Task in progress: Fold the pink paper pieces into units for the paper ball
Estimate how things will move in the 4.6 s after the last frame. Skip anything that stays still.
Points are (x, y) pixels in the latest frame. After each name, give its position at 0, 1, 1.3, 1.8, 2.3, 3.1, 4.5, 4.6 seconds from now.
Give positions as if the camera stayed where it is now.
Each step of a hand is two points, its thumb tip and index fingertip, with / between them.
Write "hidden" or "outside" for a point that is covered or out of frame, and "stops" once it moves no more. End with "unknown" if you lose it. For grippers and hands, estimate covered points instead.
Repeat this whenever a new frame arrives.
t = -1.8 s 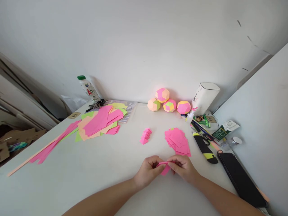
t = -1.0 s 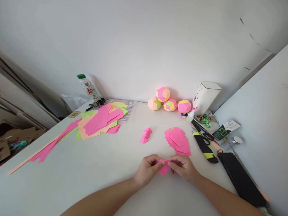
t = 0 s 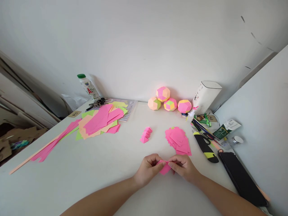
left hand: (166, 162)/(161, 168) (165, 163)/(163, 167) (165, 167)/(162, 169) (166, 165)/(163, 169) (165, 166)/(160, 169) (164, 165)/(161, 168) (167, 166)/(166, 160) (167, 166)/(165, 162)
right hand: (169, 164)/(167, 166) (168, 165)/(166, 168) (168, 166)/(167, 170) (169, 165)/(169, 168) (173, 167)/(174, 168) (169, 166)/(171, 171) (168, 163)/(166, 165) (168, 163)/(168, 167)

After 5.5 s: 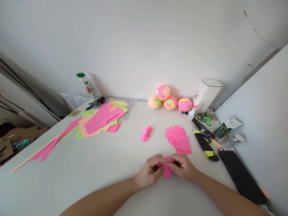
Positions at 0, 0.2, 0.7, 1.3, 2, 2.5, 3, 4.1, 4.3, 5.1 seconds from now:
left hand: (165, 167)/(171, 164) (165, 168)/(172, 162) (164, 167)/(171, 158) (164, 165)/(169, 157) (165, 164)/(168, 157) (166, 163)/(168, 159) (166, 163)/(168, 161) (166, 161)/(167, 162) (167, 162)/(167, 163) (167, 163)/(167, 167)
right hand: (168, 164)/(173, 169) (168, 164)/(173, 169) (169, 163)/(174, 168) (168, 165)/(172, 168) (168, 163)/(172, 167) (168, 163)/(171, 167) (168, 162)/(172, 166) (168, 162)/(169, 160) (168, 161)/(168, 162) (169, 162)/(169, 164)

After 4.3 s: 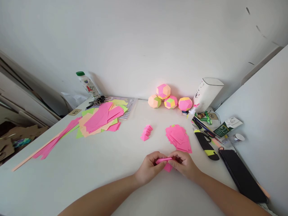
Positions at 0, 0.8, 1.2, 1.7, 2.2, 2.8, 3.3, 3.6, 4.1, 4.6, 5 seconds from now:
right hand: (169, 160)/(168, 161) (169, 161)/(169, 163) (170, 160)/(171, 164) (173, 156)/(170, 161) (171, 158)/(169, 161) (169, 159)/(169, 162) stops

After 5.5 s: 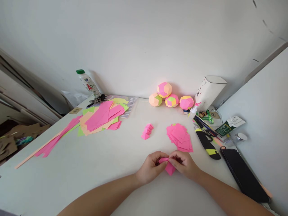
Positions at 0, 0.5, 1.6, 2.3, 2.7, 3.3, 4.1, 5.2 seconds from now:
left hand: (168, 161)/(170, 160) (168, 161)/(170, 160) (168, 160)/(167, 156) (169, 160)/(167, 155) (168, 160)/(167, 158) (169, 160)/(166, 161) (167, 157)/(163, 160) (167, 161)/(163, 163)
right hand: (169, 159)/(169, 162) (169, 159)/(169, 162) (169, 160)/(167, 158) (170, 159)/(165, 157) (169, 159)/(166, 158) (170, 160)/(167, 161) (169, 159)/(168, 161) (169, 161)/(167, 164)

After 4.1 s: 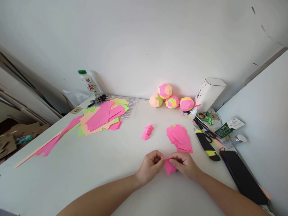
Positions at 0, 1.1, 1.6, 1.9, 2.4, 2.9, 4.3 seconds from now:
left hand: (167, 157)/(163, 161) (167, 162)/(163, 164) (168, 162)/(165, 164) (169, 165)/(165, 169) (163, 159)/(159, 161) (167, 161)/(163, 163) (165, 154)/(161, 155)
right hand: (169, 160)/(168, 162) (169, 161)/(167, 165) (169, 162)/(169, 164) (171, 165)/(172, 168) (174, 161)/(176, 162) (170, 162)/(172, 165) (171, 159)/(173, 161)

